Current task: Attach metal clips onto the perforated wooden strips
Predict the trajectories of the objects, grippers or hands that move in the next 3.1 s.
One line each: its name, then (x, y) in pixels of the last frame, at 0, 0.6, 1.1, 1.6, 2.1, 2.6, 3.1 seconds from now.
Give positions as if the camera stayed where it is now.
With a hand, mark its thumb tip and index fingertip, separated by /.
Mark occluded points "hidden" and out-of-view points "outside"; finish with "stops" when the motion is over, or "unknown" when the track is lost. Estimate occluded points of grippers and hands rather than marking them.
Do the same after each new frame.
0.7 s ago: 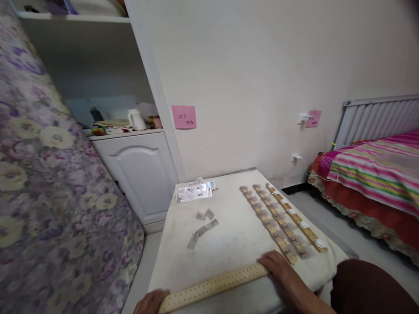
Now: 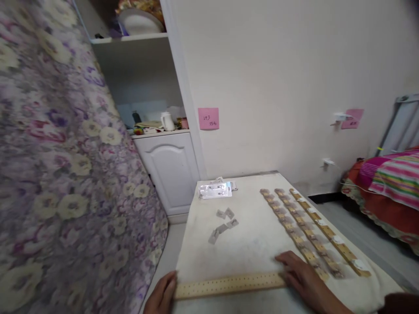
metal clip with clear square backing: (221, 229) hidden hidden (227, 229) (193, 272) (183, 283) (182, 300)
left hand: (176, 282)/(178, 275) (175, 266)/(180, 272) unknown
right hand: (287, 274)/(276, 262) (220, 234)/(215, 232) (227, 234)/(223, 230) (234, 232)/(234, 233) (205, 269)/(202, 268) (192, 279)/(189, 271) (193, 286)/(183, 283)

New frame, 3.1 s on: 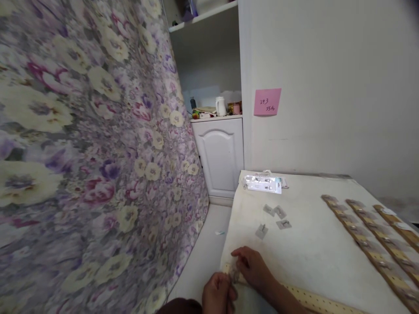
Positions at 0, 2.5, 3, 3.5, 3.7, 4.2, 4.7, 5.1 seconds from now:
pale perforated wooden strip: (298, 298) (298, 298) (298, 298) (298, 298) (304, 297) (317, 296) stops
metal clip with clear square backing: (234, 273) (231, 264) (231, 264) (231, 264) (230, 263) (229, 260) stops
metal clip with clear square backing: (262, 230) (262, 230) (260, 227) (279, 228) (290, 246) (310, 304) outside outside
right hand: (242, 265)/(232, 257) (268, 228)/(263, 222) (267, 226)/(264, 227) (285, 237)/(284, 239) (296, 256)/(296, 258) (323, 308)/(319, 310) outside outside

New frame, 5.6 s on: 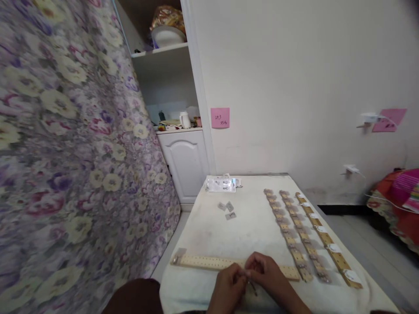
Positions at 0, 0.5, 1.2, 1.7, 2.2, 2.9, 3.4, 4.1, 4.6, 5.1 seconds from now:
metal clip with clear square backing: (249, 281) (276, 259) (283, 264) (285, 267) (285, 267) (288, 269) (289, 270) (290, 270) (287, 266) (287, 266)
left hand: (248, 273)/(245, 283) (280, 289)/(282, 290) (286, 293)/(289, 290) (287, 288)/(291, 283) (282, 285)/(285, 277) (284, 290)/(287, 276) (286, 295)/(294, 279) (286, 291)/(294, 278) (282, 293)/(290, 275) (282, 290)/(288, 275)
right hand: (246, 274)/(247, 273) (279, 252)/(278, 250) (288, 255)/(282, 256) (290, 258)/(283, 257) (291, 255)/(283, 255) (294, 254)/(285, 256) (293, 257)/(285, 256) (297, 266)/(290, 263) (301, 236)/(295, 235) (313, 226)/(309, 226)

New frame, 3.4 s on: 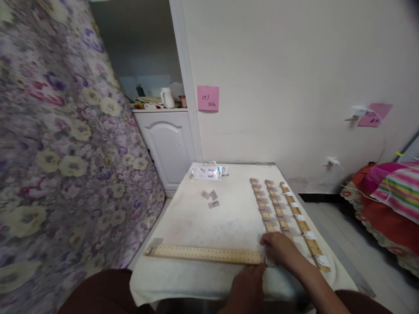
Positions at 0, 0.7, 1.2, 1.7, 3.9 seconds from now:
metal clip with clear square backing: (213, 204) (213, 204) (213, 204) (213, 204) (211, 270)
right hand: (271, 247)/(263, 246) (273, 255)/(267, 252) (280, 228)/(275, 227) (293, 218)/(289, 217) (207, 265)/(209, 269)

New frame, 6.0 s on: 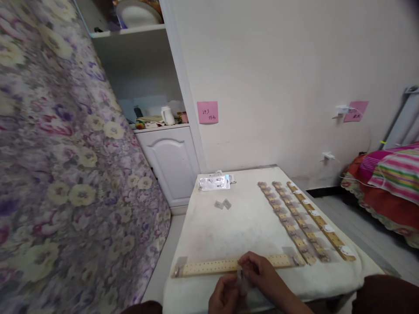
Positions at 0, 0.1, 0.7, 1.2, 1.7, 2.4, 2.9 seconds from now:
metal clip with clear square backing: (242, 277) (243, 279) (242, 278) (242, 278) (244, 277) (242, 268) (236, 266)
right hand: (247, 274)/(241, 268) (248, 276)/(241, 272) (249, 273)/(243, 268) (249, 268)/(243, 265) (249, 266)/(243, 263) (246, 257)/(241, 256) (242, 255)/(237, 254)

